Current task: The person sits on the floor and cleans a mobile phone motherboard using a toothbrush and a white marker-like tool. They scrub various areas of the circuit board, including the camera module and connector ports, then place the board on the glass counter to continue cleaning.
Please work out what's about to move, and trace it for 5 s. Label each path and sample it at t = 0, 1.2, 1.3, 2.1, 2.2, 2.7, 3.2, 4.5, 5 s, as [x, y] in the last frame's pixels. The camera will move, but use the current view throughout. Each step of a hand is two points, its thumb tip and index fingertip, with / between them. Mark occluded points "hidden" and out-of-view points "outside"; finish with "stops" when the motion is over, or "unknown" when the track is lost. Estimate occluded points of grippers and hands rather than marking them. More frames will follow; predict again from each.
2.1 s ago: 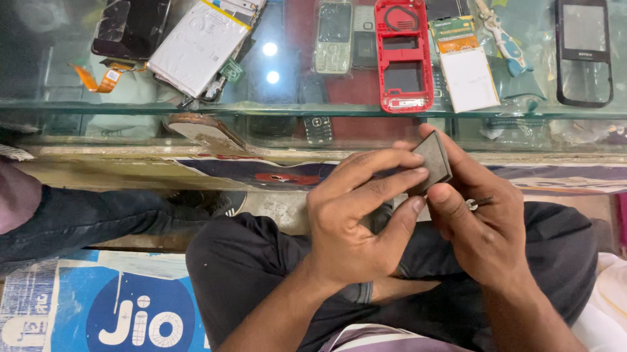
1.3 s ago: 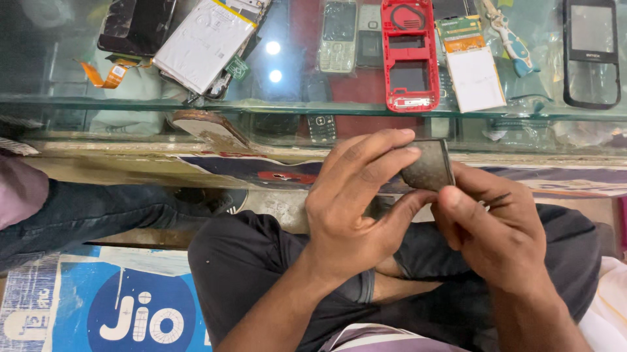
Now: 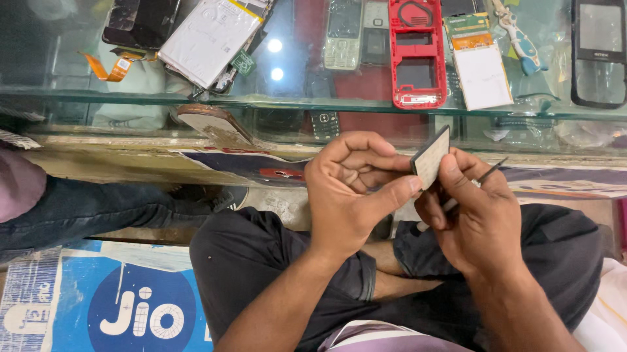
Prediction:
black phone keypad with pale backing: [430, 158] [426, 157] [419, 153] [418, 164] [418, 163] [418, 165] [418, 168] [418, 168] [429, 171]
white-handled screwdriver: [455, 200] [459, 202] [460, 184] [522, 156] [521, 151] [523, 146] [527, 125] hidden [495, 189]
left hand: [413, 181]/[391, 149] [421, 189]/[416, 147] [410, 176]/[413, 134] [406, 164]/[425, 136] [405, 165]/[424, 137] [409, 166]/[426, 133] [408, 167]/[422, 141] [420, 166]/[423, 139] [424, 178]/[431, 157]
right hand: [452, 157]/[428, 163] [438, 177]/[428, 163] [438, 173]/[438, 147] [404, 199]/[449, 160] [404, 201]/[454, 158] [402, 195]/[457, 148] [409, 198]/[457, 153] [420, 186]/[442, 153] [433, 186]/[449, 170]

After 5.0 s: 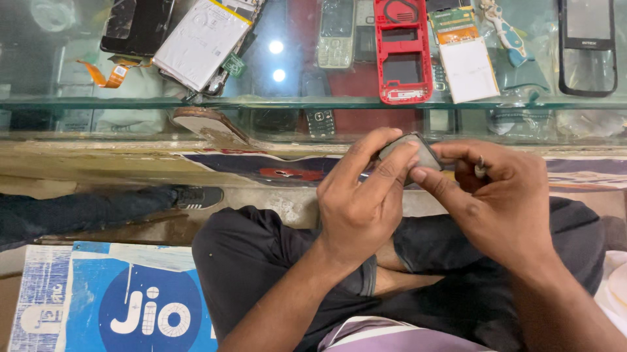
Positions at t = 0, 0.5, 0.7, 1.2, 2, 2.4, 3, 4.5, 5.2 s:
black phone keypad with pale backing: [413, 154] [457, 201] [477, 227] [464, 238] [439, 235] [425, 221] [430, 225] outside outside
white-handled screwdriver: [480, 170] [511, 206] [542, 258] [514, 272] [465, 257] hidden hidden hidden [549, 10]
left hand: [408, 161]/[411, 137] [432, 224]/[440, 210] [438, 243]/[470, 243] [447, 245]/[433, 226] [406, 226]/[431, 235] [410, 217]/[416, 215] [418, 231]/[421, 223] [342, 254]/[336, 249] [349, 246]/[342, 238]
right hand: [420, 171]/[435, 155] [455, 190]/[451, 164] [519, 240]/[477, 189] [465, 242]/[480, 227] [432, 225]/[453, 228] [431, 236]/[422, 202] [469, 232]/[423, 201] [557, 71]/[590, 9] [548, 19]/outside

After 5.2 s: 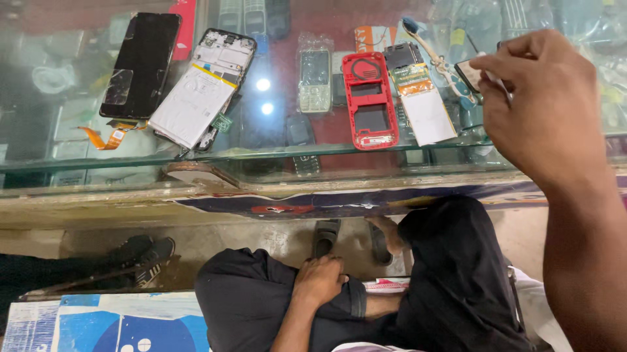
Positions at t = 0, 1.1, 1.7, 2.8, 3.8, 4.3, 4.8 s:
white-handled screwdriver: [495, 78] [514, 66] stops
phone motherboard with attached screen: [419, 95] [456, 83] [487, 94] [384, 245] [359, 275] [374, 251] [377, 246]
white toothbrush with blue bristles: [441, 65] [441, 65] [441, 65] [441, 65] [441, 65] [421, 174] [404, 270]
left hand: [346, 278]/[339, 270] [346, 277]/[342, 262] [349, 268]/[347, 249] [365, 260]/[390, 214] [367, 281]/[372, 259] [338, 238]/[389, 247] [345, 239]/[388, 233]
right hand: [495, 85]/[487, 67] [496, 106]/[501, 85] [524, 137]/[519, 119] [440, 260]/[454, 253] [455, 148]/[459, 139] [483, 72]/[477, 73] [423, 267]/[414, 243]

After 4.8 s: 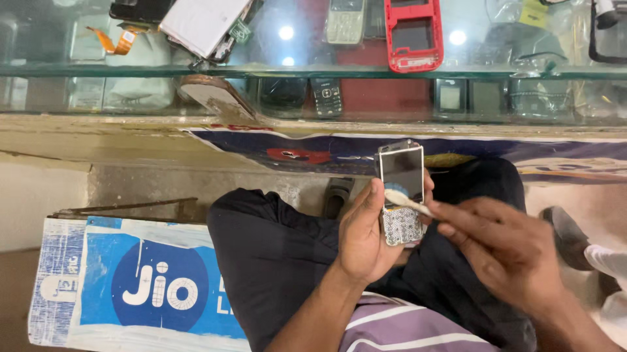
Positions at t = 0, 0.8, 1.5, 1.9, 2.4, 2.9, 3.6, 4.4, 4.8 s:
phone motherboard with attached screen: [402, 194] [404, 199] [384, 170] [378, 169] [402, 170] [405, 169] [410, 176] [407, 173] [436, 165]
white toothbrush with blue bristles: [431, 213] [431, 215] [420, 228] [423, 221] [459, 203] [455, 202] [504, 212] [496, 208] [536, 184]
left hand: [370, 178]/[418, 177] [369, 187]/[417, 174] [347, 159]/[397, 162] [342, 161]/[384, 138] [364, 156]/[413, 144] [370, 154]/[420, 159] [374, 153]/[429, 146] [370, 150]/[433, 141] [417, 172]/[429, 131]
right hand: [449, 218]/[444, 191] [454, 224]/[443, 197] [426, 252]/[419, 226] [432, 248]/[430, 225] [428, 221]/[433, 212] [427, 217]/[430, 212] [451, 200]/[473, 225] [432, 201]/[465, 223] [450, 186]/[491, 193]

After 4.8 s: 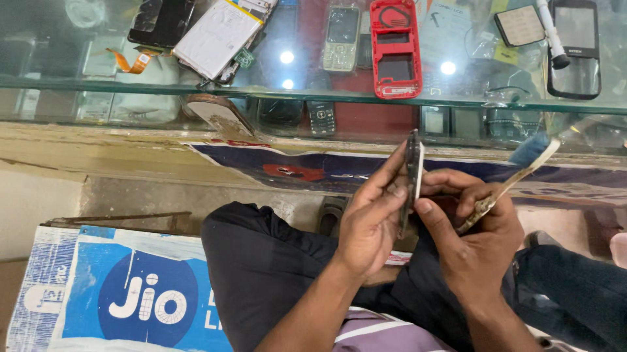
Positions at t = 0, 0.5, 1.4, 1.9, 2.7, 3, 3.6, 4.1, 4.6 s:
phone motherboard with attached screen: [412, 183] [416, 188] [399, 201] [392, 202] [398, 205] [396, 199] [396, 206] [387, 194] [388, 189]
white toothbrush with blue bristles: [493, 198] [520, 183] [428, 206] [448, 195] [422, 233] [504, 242] [457, 264] [497, 270] [489, 257]
left hand: [396, 190]/[406, 152] [399, 188]/[409, 173] [366, 172]/[421, 166] [360, 171]/[420, 167] [353, 172]/[420, 165] [359, 169]/[416, 161] [352, 167]/[418, 160] [342, 156]/[407, 148] [342, 156]/[406, 144]
right hand: [425, 202]/[460, 207] [439, 194]/[476, 210] [438, 203]/[428, 218] [441, 197]/[445, 218] [442, 231]/[444, 217] [452, 235]/[464, 218] [423, 254]/[428, 222] [436, 246]/[448, 236] [428, 244]/[437, 239]

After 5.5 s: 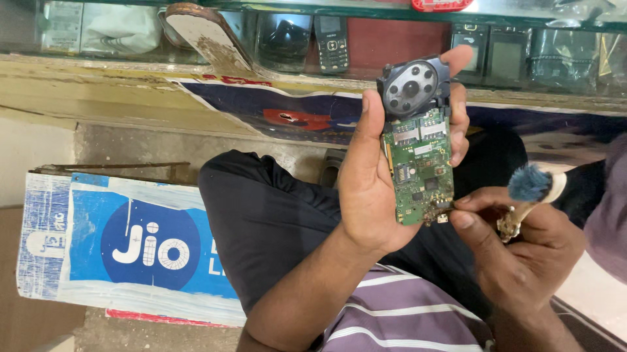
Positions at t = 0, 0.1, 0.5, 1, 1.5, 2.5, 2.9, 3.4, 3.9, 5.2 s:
phone motherboard with attached screen: [418, 143] [419, 143] [415, 142] [416, 143] [413, 144] [430, 149] [432, 153] [431, 157] [431, 160] [411, 154]
white toothbrush with blue bristles: [516, 215] [514, 216] [512, 245] [498, 232] [507, 225] [502, 219] [469, 191] [457, 207] [469, 203] [484, 177]
left hand: [359, 90]/[448, 80] [358, 92]/[449, 78] [355, 95]/[438, 80] [358, 96]/[440, 83] [357, 100]/[438, 82] [382, 99]/[467, 91] [383, 99]/[474, 89] [385, 103]/[471, 98] [387, 106]/[469, 105] [373, 101]/[451, 99]
right hand: [461, 211]/[471, 207] [465, 213]/[475, 209] [449, 220]/[466, 211] [436, 212]/[457, 206] [441, 215]/[468, 212] [445, 209]/[464, 204] [478, 209]/[482, 175] [473, 213]/[467, 179] [495, 212]/[485, 179] [486, 207]/[476, 176]

